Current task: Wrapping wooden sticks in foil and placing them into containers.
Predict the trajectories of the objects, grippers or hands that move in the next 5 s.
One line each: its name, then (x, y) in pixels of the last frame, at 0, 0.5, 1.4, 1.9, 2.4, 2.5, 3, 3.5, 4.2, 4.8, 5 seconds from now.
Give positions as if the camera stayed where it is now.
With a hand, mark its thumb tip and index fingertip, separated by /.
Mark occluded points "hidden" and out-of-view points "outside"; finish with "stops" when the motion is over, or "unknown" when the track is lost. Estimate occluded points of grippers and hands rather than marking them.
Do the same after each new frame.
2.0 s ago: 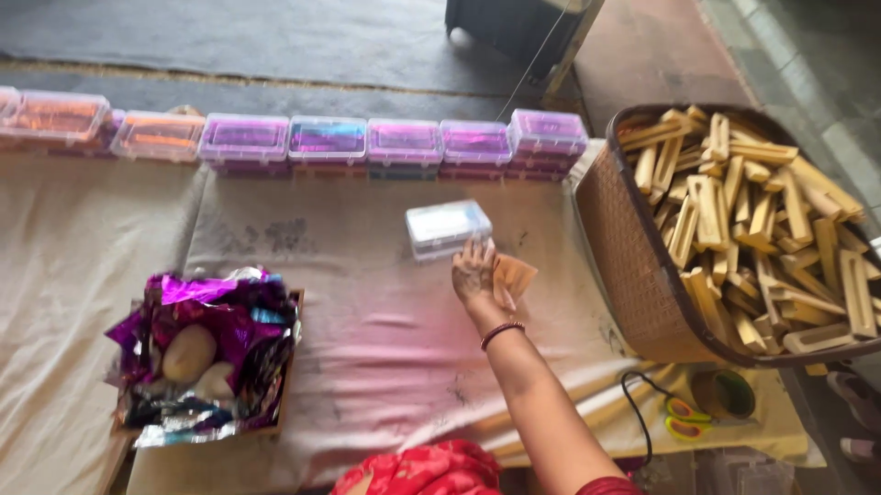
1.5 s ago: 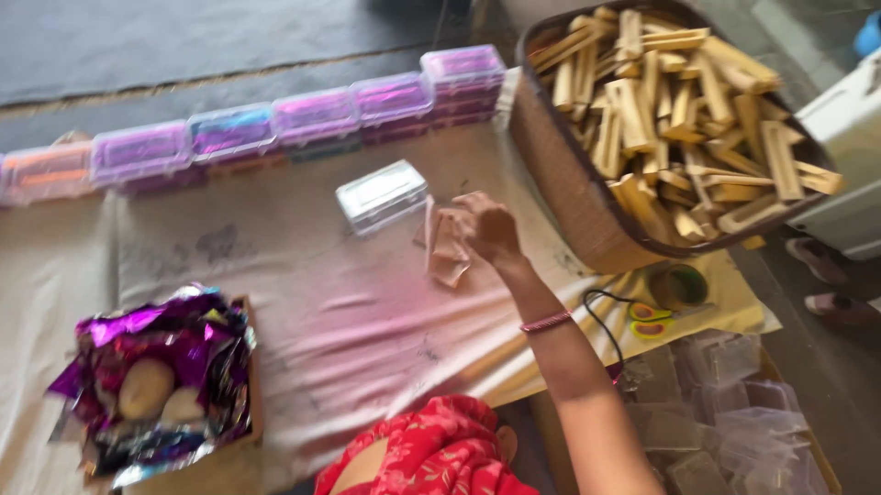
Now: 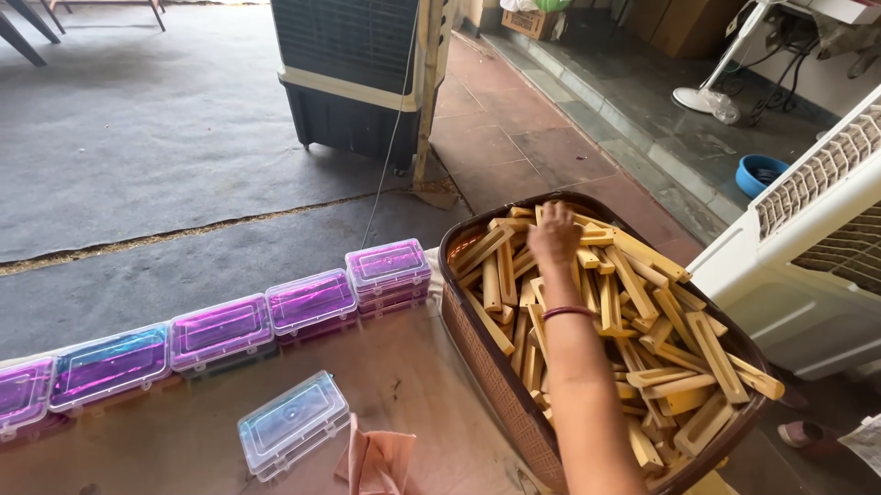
small pink cloth: (376, 461) (376, 461) (376, 461) (376, 461) outside outside outside outside outside outside outside
slotted wooden stick: hidden hidden (361, 494) outside outside outside outside outside stops
right hand: (538, 223)/(548, 205) (565, 260)/(574, 243) outside/(359, 494) outside/(322, 452) outside outside outside outside outside outside outside

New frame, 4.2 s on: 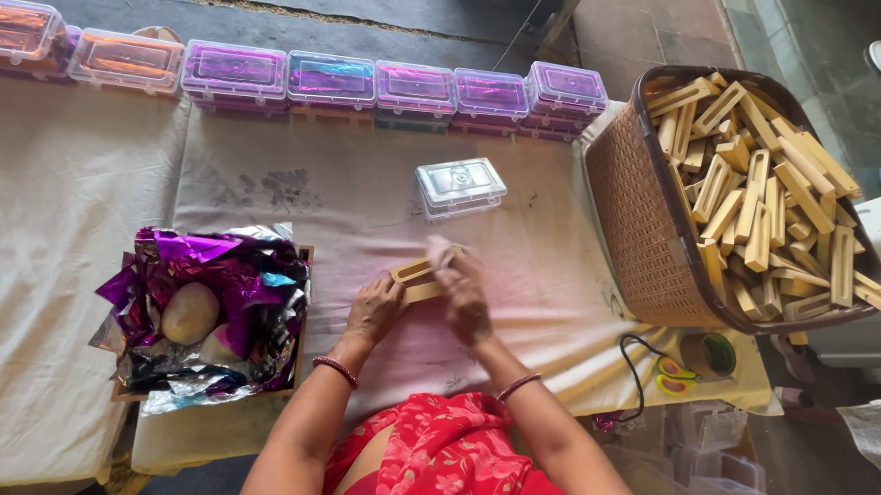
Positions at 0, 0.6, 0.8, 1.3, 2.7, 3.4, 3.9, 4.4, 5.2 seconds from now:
small pink cloth: (445, 256) (437, 271) (449, 262) (451, 262) (422, 261) (428, 240) (417, 253) (429, 262) (426, 264)
slotted wooden stick: (423, 268) (423, 268) (423, 268) (423, 268) (440, 247) (445, 236) (445, 246) (442, 258) (438, 263)
slotted wooden stick: (427, 290) (434, 288) (433, 288) (437, 291) (443, 270) (444, 262) (452, 268) (445, 274) (439, 281)
left hand: (408, 301)/(399, 286) (409, 292)/(412, 302) (405, 292)/(411, 304) (412, 294)/(407, 294) (414, 300)/(406, 263) (413, 305)/(395, 255) (414, 302)/(405, 259) (402, 300)/(397, 252) (409, 304)/(394, 252)
right hand: (454, 291)/(437, 270) (440, 300)/(434, 292) (448, 292)/(441, 281) (456, 275)/(449, 266) (421, 294)/(422, 262) (417, 297)/(420, 261) (415, 296)/(417, 269) (422, 288)/(421, 277) (439, 281)/(431, 276)

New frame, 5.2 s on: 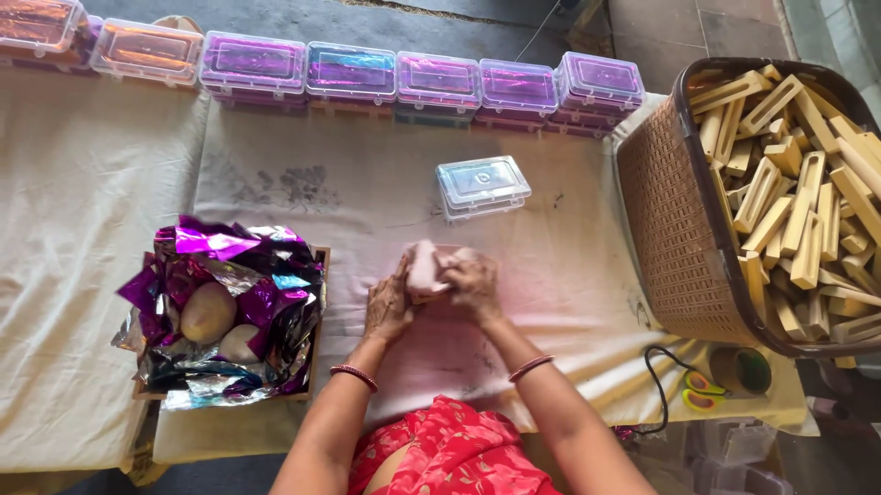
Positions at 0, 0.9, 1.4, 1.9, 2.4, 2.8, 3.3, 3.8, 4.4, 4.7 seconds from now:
small pink cloth: (432, 269) (449, 265) (444, 270) (433, 272) (464, 263) (446, 267) (463, 268) (488, 266) (467, 272) (435, 289)
slotted wooden stick: (440, 274) (435, 282) (441, 302) (441, 302) (441, 302) (439, 295) (436, 286) stops
slotted wooden stick: (442, 292) (437, 297) (443, 317) (443, 317) (443, 317) (443, 317) (439, 298) (442, 295) (442, 295) (451, 294)
left hand: (416, 307)/(402, 254) (412, 310)/(402, 256) (428, 284)/(397, 240) (412, 259)/(391, 230) (432, 283)/(439, 274) (440, 266)/(437, 261) (417, 308)/(414, 255) (422, 310)/(410, 250) (423, 300)/(413, 252) (413, 305)/(417, 261)
right hand: (447, 284)/(439, 279) (446, 282)/(445, 276) (472, 267)/(456, 256) (467, 275)/(474, 244) (472, 254)/(483, 256) (432, 297)/(440, 286) (454, 281)/(444, 264) (467, 271)/(467, 274) (455, 286)/(449, 282) (435, 304)/(425, 299)

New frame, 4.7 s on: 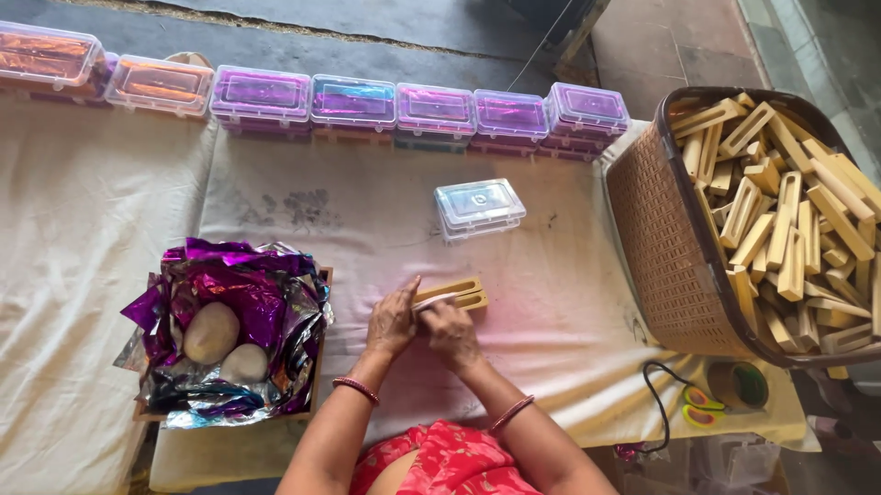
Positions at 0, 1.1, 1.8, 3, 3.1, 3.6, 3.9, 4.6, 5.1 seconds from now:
small pink cloth: (435, 302) (477, 262) (466, 239) (416, 294) (413, 289) (442, 273) (417, 314) (452, 272) (432, 294)
slotted wooden stick: (447, 289) (396, 323) stops
slotted wooden stick: (453, 302) (444, 311) (444, 298) (400, 290) (409, 316) (410, 309) (408, 309) (429, 326) (426, 324)
left hand: (414, 320)/(417, 276) (445, 292)/(449, 307) (434, 279)/(446, 294) (395, 277)/(408, 272) (401, 279)/(420, 279) (409, 281)/(420, 277) (403, 281)/(417, 277) (437, 293)/(448, 294) (427, 294)/(441, 289)
right hand: (436, 318)/(426, 313) (459, 275)/(469, 256) (457, 245)/(463, 227) (410, 314)/(403, 300) (415, 300)/(407, 291) (426, 295)/(424, 292) (426, 316)/(413, 312) (453, 269)/(453, 258) (435, 302)/(446, 268)

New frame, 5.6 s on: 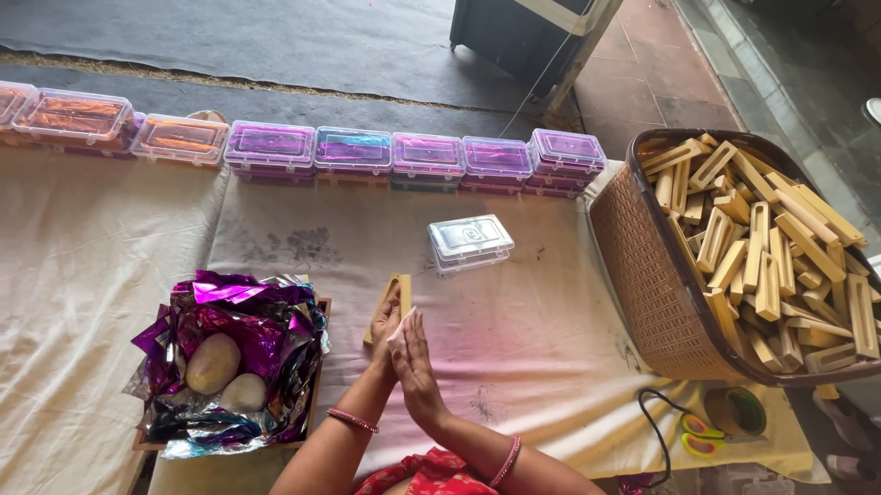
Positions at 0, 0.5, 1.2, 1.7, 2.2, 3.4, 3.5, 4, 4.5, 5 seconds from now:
small pink cloth: (402, 330) (432, 298) (401, 316) (413, 353) (450, 278) (470, 320) (462, 343) (440, 335) (438, 341) (438, 332)
slotted wooden stick: (381, 311) (383, 304) (394, 319) (392, 307) (429, 333) (414, 329) (421, 337) (428, 346) (413, 344) (410, 323)
slotted wooden stick: (405, 313) (426, 338) (444, 359) (444, 359) (444, 359) (444, 359) (444, 359) (438, 364) (422, 352) (420, 323)
left hand: (398, 303)/(410, 291) (418, 309)/(412, 293) (387, 286)/(391, 286) (388, 292)/(391, 278) (431, 310)/(443, 312) (415, 322)/(420, 317) (418, 334)/(419, 331) (427, 349)/(417, 327) (405, 319)/(415, 319) (410, 329)/(389, 302)
right hand: (403, 341)/(417, 308) (428, 313)/(421, 302) (406, 335)/(399, 321) (416, 334)/(406, 336) (450, 283)/(447, 272) (477, 305)/(472, 298) (466, 321)/(462, 320) (436, 350)/(444, 320) (428, 346)/(427, 334) (425, 350)/(430, 318)

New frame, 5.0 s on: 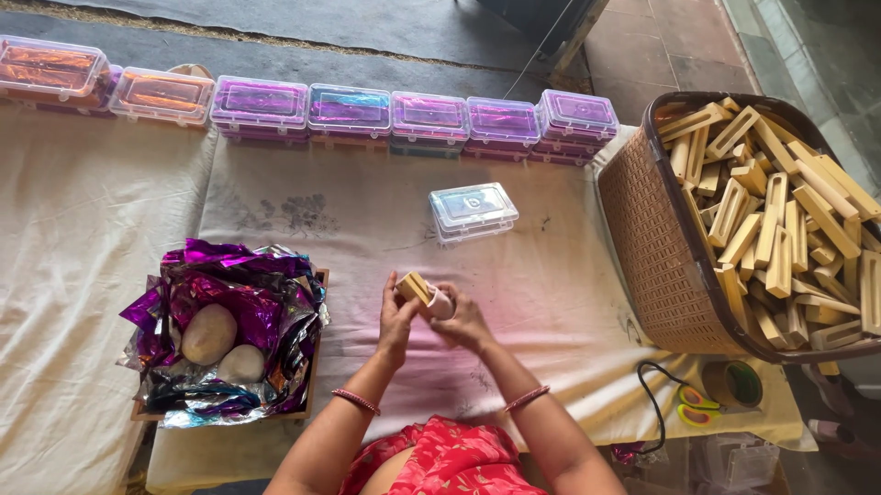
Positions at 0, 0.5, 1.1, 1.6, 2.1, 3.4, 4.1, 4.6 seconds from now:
small pink cloth: (440, 302) (426, 302) (430, 292) (426, 296) (474, 291) (435, 289) (439, 247) (459, 245)
slotted wooden stick: (412, 293) (446, 293) (448, 290) (451, 290) (443, 297) (429, 263) (430, 254) (445, 295)
slotted wooden stick: (423, 293) (448, 299) (451, 295) (456, 294) (450, 300) (438, 267) (439, 258) (455, 303)
left hand: (412, 298)/(390, 271) (405, 318)/(407, 287) (406, 315)/(408, 288) (404, 314)/(409, 280) (429, 310)/(427, 284) (418, 269)/(420, 253) (426, 267)/(440, 252) (452, 288)/(455, 262)
right hand: (427, 320)/(432, 288) (413, 326)/(411, 294) (424, 309)/(420, 280) (430, 307)/(417, 281) (464, 308)/(460, 281) (428, 300)/(440, 276) (442, 272)/(456, 237) (467, 238)/(458, 229)

